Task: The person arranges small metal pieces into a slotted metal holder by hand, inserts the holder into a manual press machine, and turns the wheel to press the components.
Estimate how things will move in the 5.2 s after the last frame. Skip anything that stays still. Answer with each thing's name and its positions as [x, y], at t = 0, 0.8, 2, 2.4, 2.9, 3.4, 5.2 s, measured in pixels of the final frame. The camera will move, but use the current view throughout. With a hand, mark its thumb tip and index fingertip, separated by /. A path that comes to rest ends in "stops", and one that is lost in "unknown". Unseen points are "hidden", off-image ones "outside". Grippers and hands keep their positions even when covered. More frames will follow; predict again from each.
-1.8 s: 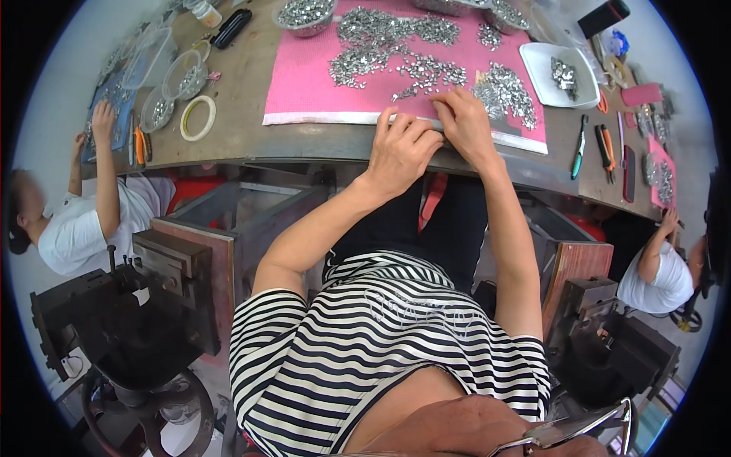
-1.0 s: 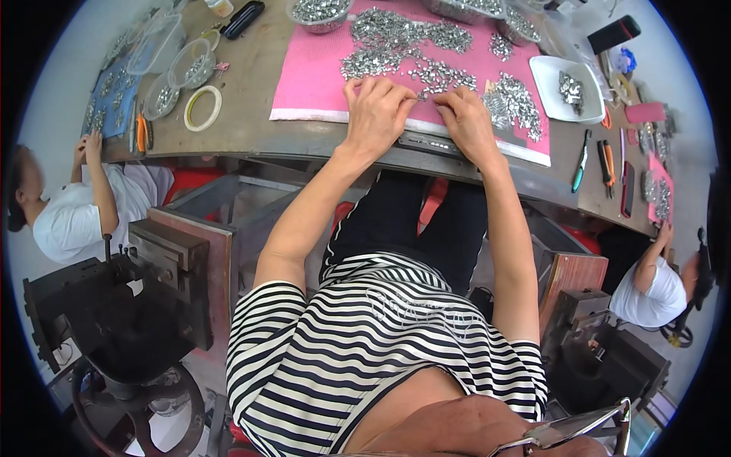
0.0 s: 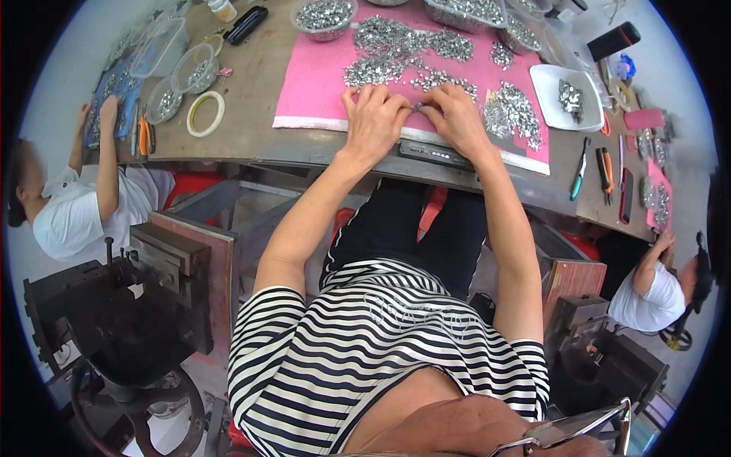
slotted dark metal holder: [440, 154] [440, 154] [440, 156] [443, 156] [442, 156] [443, 157] [469, 161]
left hand: [407, 110]/[404, 105] [444, 154]/[445, 149] [409, 110]/[407, 105] [403, 103]/[400, 100] [410, 103]/[407, 102] [389, 111]/[388, 108] [450, 152]/[450, 147]
right hand: [425, 107]/[426, 96] [452, 125]/[458, 124] [459, 161]/[460, 154] [488, 152]/[485, 148] [488, 153]/[484, 148] [487, 153]/[485, 150] [485, 149]/[485, 144]

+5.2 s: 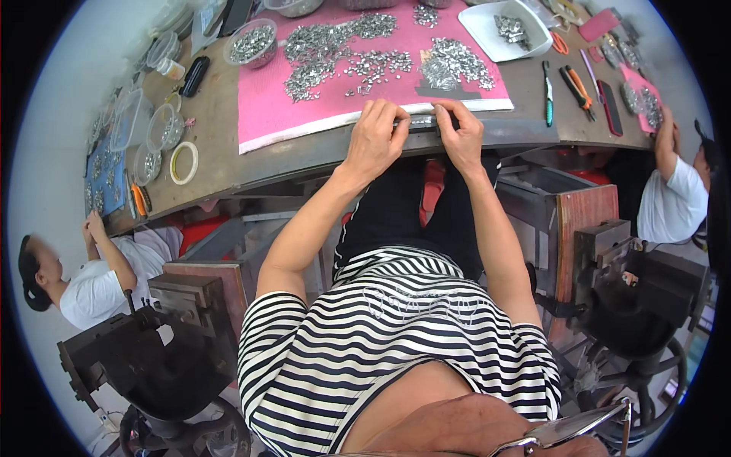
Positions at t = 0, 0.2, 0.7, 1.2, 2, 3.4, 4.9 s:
slotted dark metal holder: [418, 121] [418, 121] [393, 128] [558, 191] [604, 255] [607, 261] [607, 263]
left hand: [404, 121]/[401, 116] [403, 124]/[401, 119] [370, 140]/[359, 111] [537, 170]/[546, 156] [610, 241]/[617, 236] [587, 283]/[617, 250] [586, 278]/[614, 247]
right hand: [439, 107]/[437, 102] [437, 109]/[436, 105] [437, 142]/[437, 109] [560, 232]/[578, 219] [584, 271]/[596, 280] unknown

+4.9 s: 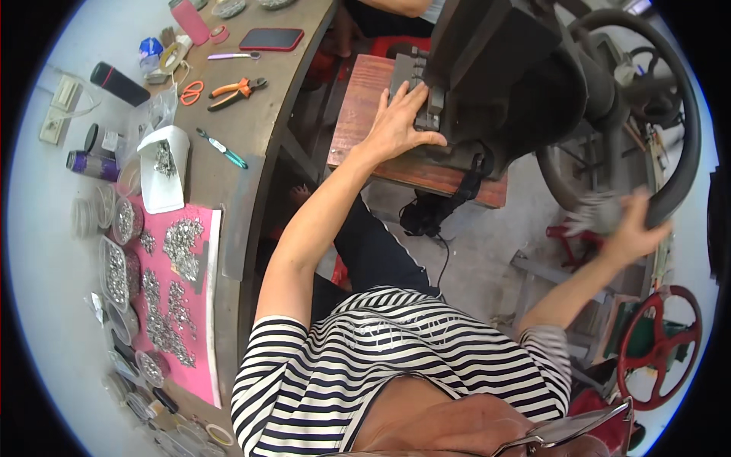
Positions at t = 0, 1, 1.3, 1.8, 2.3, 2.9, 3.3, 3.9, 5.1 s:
slotted dark metal holder: [435, 106] [422, 118] [332, 227] [320, 283] [341, 288] [335, 287] [310, 303] [223, 298] [220, 304]
black press handwheel: [614, 117] [604, 127] [581, 212] stops
teal and white toothbrush: [223, 150] [223, 150] [223, 150] [207, 122] [223, 283] [225, 311] [204, 250] [212, 162] [212, 162]
left hand: [440, 146]/[420, 87] [420, 126]/[414, 110] [334, 239]/[320, 228] [322, 297]/[309, 294] [343, 298]/[330, 293] [338, 297]/[325, 292] [310, 316]/[298, 313] [227, 315]/[216, 314] [225, 346]/[216, 346]
right hand: [645, 182]/[652, 189] [675, 113]/[689, 104] [293, 160]/[285, 154] [235, 140]/[225, 129] [257, 286]/[230, 280] [250, 312]/[232, 306] [221, 255]/[204, 245] [227, 277]/[211, 275] [222, 281]/[206, 276]

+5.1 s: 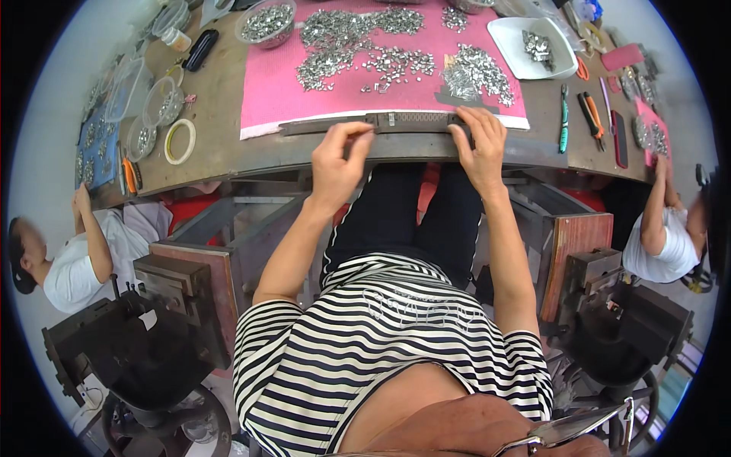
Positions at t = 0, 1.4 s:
left hand: [370, 137]/[366, 123] [476, 92]/[478, 83]
right hand: [451, 126]/[459, 109] [496, 113]/[495, 95]

